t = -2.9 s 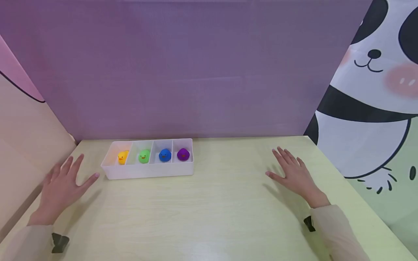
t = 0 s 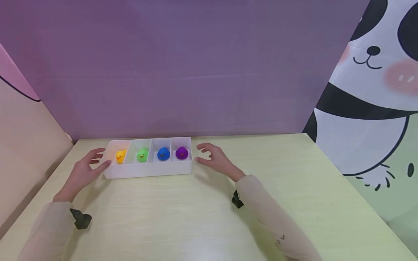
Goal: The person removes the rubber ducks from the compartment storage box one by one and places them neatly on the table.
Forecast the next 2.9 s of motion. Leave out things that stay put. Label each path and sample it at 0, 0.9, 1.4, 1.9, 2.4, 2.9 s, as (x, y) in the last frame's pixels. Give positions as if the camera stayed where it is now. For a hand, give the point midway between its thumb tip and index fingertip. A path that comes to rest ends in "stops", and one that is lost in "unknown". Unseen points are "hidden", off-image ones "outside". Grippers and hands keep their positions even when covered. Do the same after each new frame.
white four-compartment storage box: (146, 158) (147, 158) (147, 158) (152, 158) (158, 158) (166, 158)
left hand: (120, 154) (122, 156) (123, 156) (127, 156) (133, 155) (140, 156)
right hand: (205, 153) (198, 152) (198, 152) (202, 152) (208, 152) (215, 152)

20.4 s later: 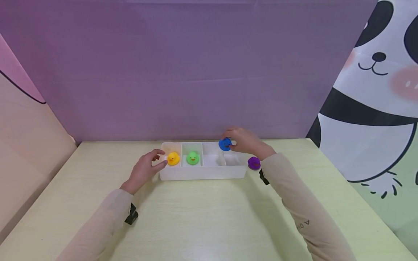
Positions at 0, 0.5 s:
blue rubber duck: (225, 144) (237, 143)
right hand: (233, 144) (244, 143)

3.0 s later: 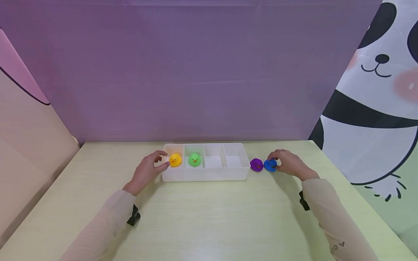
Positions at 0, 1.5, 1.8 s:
right hand: (277, 163) (266, 154) (258, 153)

